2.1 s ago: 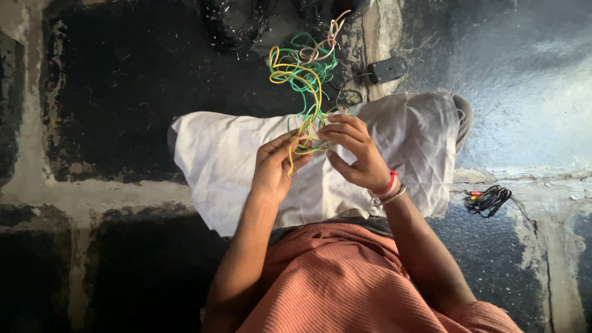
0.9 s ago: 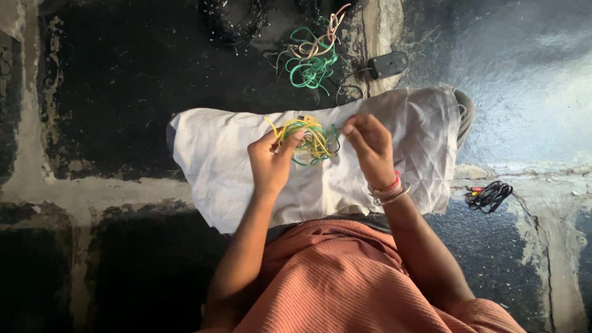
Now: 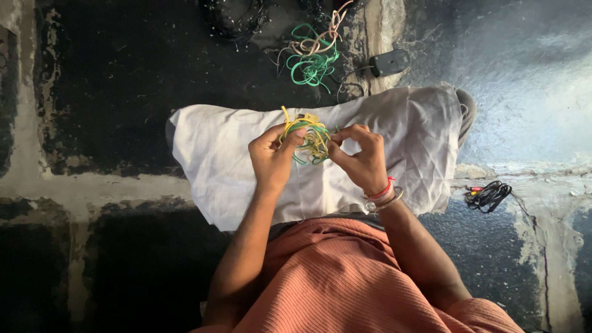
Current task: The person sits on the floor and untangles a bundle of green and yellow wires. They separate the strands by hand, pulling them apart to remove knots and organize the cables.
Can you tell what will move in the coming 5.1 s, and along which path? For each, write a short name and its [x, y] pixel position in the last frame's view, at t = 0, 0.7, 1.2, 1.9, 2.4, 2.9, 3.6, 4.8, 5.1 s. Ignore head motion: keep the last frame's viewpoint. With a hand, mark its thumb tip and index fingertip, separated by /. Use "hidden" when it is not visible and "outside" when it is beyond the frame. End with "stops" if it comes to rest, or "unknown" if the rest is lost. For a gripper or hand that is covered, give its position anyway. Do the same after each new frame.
green and yellow wire bundle with plug: [309, 136] [306, 136] [295, 137] [295, 138] [296, 139] [301, 132] [297, 130] [325, 137] [322, 134]
left hand: [302, 131]/[301, 125] [301, 130]/[299, 124] [275, 120]/[277, 117] [269, 120]/[274, 119] [268, 120]/[273, 120] [261, 123]/[267, 123] [261, 123]/[267, 123] [318, 139]/[314, 130] [311, 138]/[313, 132]
right hand: [331, 146]/[336, 142] [318, 148]/[326, 142] [335, 163]/[340, 159] [348, 140]/[342, 142] [318, 157]/[316, 156] [349, 123]/[343, 125] [317, 144]/[325, 136] [324, 136]/[322, 122] [327, 131]/[335, 123]

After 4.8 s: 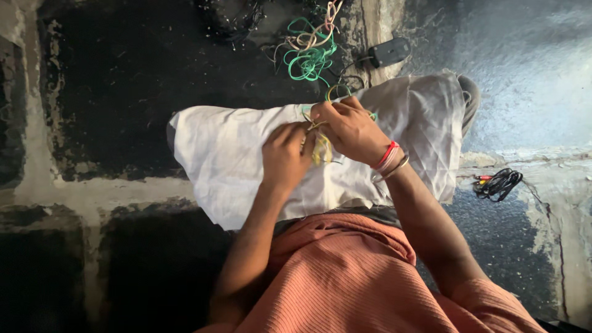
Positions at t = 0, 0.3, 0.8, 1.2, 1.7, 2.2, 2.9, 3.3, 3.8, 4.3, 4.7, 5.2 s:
green and yellow wire bundle with plug: [319, 131] [317, 128] [309, 124] [309, 128] [314, 131] [309, 129] [308, 133] [308, 135] [302, 132] [296, 129] [291, 128] [301, 128]
left hand: [313, 133]/[309, 124] [306, 133]/[308, 126] [299, 130]/[301, 127] [302, 135]/[302, 131] [305, 138]/[306, 135] [283, 122]/[284, 117] [264, 117]/[265, 113] [261, 117]/[264, 116] [252, 118]/[255, 117] [261, 120]/[263, 117] [274, 125]/[274, 123] [289, 130]/[298, 126]
right hand: [318, 130]/[315, 116] [321, 125]/[328, 116] [312, 139]/[318, 122] [317, 127]/[319, 125] [321, 128]/[322, 126] [344, 108]/[341, 110] [359, 105]/[364, 66] [367, 88]/[378, 47] [395, 78]/[384, 56] [339, 105]/[335, 89] [304, 151]/[304, 125] [305, 151]/[303, 133]

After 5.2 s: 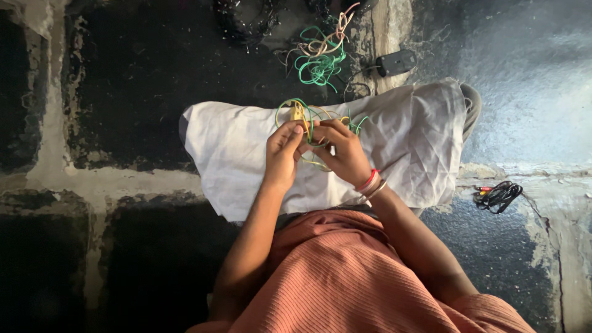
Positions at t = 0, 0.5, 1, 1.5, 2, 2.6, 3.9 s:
green and yellow wire bundle with plug: [310, 128] [317, 133] [314, 131] [318, 130] [319, 126] [318, 131] [324, 126]
left hand: [299, 129]/[307, 126] [310, 136]/[307, 119] [305, 132]/[303, 121] [301, 133]/[300, 124] [303, 130]/[303, 120] [310, 138]/[313, 122] [306, 134]/[303, 117]
right hand: [313, 150]/[311, 132] [320, 150]/[318, 140] [328, 129]/[328, 130] [399, 73]/[397, 64] [363, 114]/[362, 105] [322, 131]/[316, 120] [341, 101]/[336, 98]

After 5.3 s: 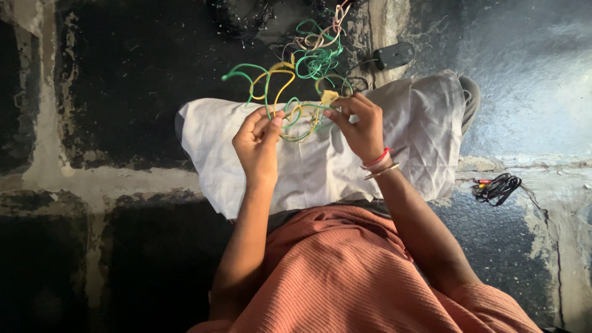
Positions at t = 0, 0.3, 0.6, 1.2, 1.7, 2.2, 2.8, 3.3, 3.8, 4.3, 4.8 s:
green and yellow wire bundle with plug: [298, 109] [296, 111] [305, 110] [304, 117] [308, 117] [308, 120] [308, 119] [309, 120] [323, 120] [329, 114] [327, 115]
left hand: [278, 121]/[270, 109] [286, 123]/[281, 109] [297, 126]/[292, 122] [298, 133]/[292, 137] [305, 138]/[298, 143] [299, 135]/[291, 137] [305, 138]/[297, 136] [311, 147]/[313, 142] [326, 140]/[326, 127] [324, 129]/[325, 121] [320, 125]/[321, 118]
right hand: [326, 114]/[333, 105] [320, 118]/[323, 111] [321, 115]/[319, 105] [334, 101]/[328, 100] [338, 111]/[328, 98] [339, 120]/[317, 110] [329, 126]/[322, 115] [335, 128]/[326, 119] [335, 124]/[327, 116] [353, 108]/[352, 104] [325, 130]/[330, 129]

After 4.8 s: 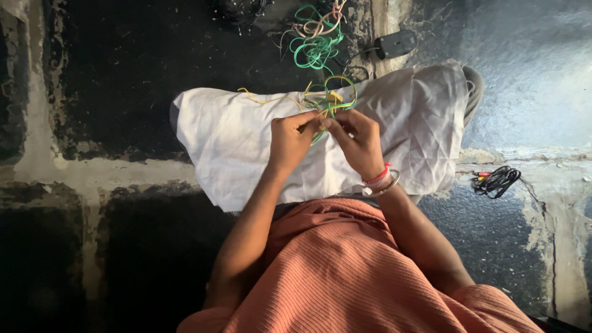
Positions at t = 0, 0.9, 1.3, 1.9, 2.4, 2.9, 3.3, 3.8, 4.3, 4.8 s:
green and yellow wire bundle with plug: [328, 107] [324, 117] [322, 120] [324, 116] [321, 110] [328, 105] [316, 94] [305, 110] [307, 116] [305, 118]
left hand: [322, 118]/[322, 111] [307, 111]/[309, 98] [300, 114]/[306, 104] [310, 115]/[315, 114] [314, 113]/[315, 114] [318, 115]/[316, 109] [327, 123]/[323, 126] [307, 110]/[303, 107] [297, 103]/[304, 98] [313, 109]/[317, 99]
right hand: [327, 123]/[331, 122] [326, 154]/[317, 150] [326, 159]/[313, 143] [355, 136]/[344, 141] [347, 126]/[331, 132] [374, 115]/[359, 121] [372, 126]/[361, 140] [359, 173]/[360, 179] [357, 183]/[362, 185] [341, 208]/[344, 204]

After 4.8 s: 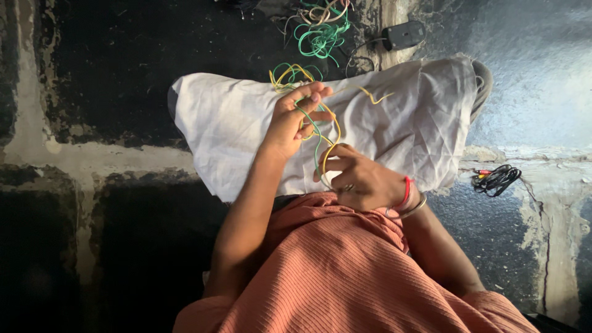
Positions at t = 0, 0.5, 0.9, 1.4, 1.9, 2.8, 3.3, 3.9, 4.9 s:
green and yellow wire bundle with plug: [307, 107] [306, 104] [307, 105] [321, 98] [326, 96] [312, 91] [311, 80] [297, 65] [309, 66]
left hand: [315, 98]/[320, 88] [319, 101]/[317, 95] [325, 108]/[324, 93] [325, 109]/[321, 105] [315, 102]/[314, 100] [289, 92]/[294, 87] [279, 87]/[276, 65] [285, 85]/[278, 63] [302, 90]/[299, 72]
right hand: [342, 201]/[345, 197] [358, 131]/[362, 121] [325, 118]/[322, 106] [376, 85]/[363, 80] [410, 77]/[400, 71] [397, 71]/[394, 57] [406, 41]/[422, 6] [377, 75]/[375, 59] [349, 64]/[341, 79]

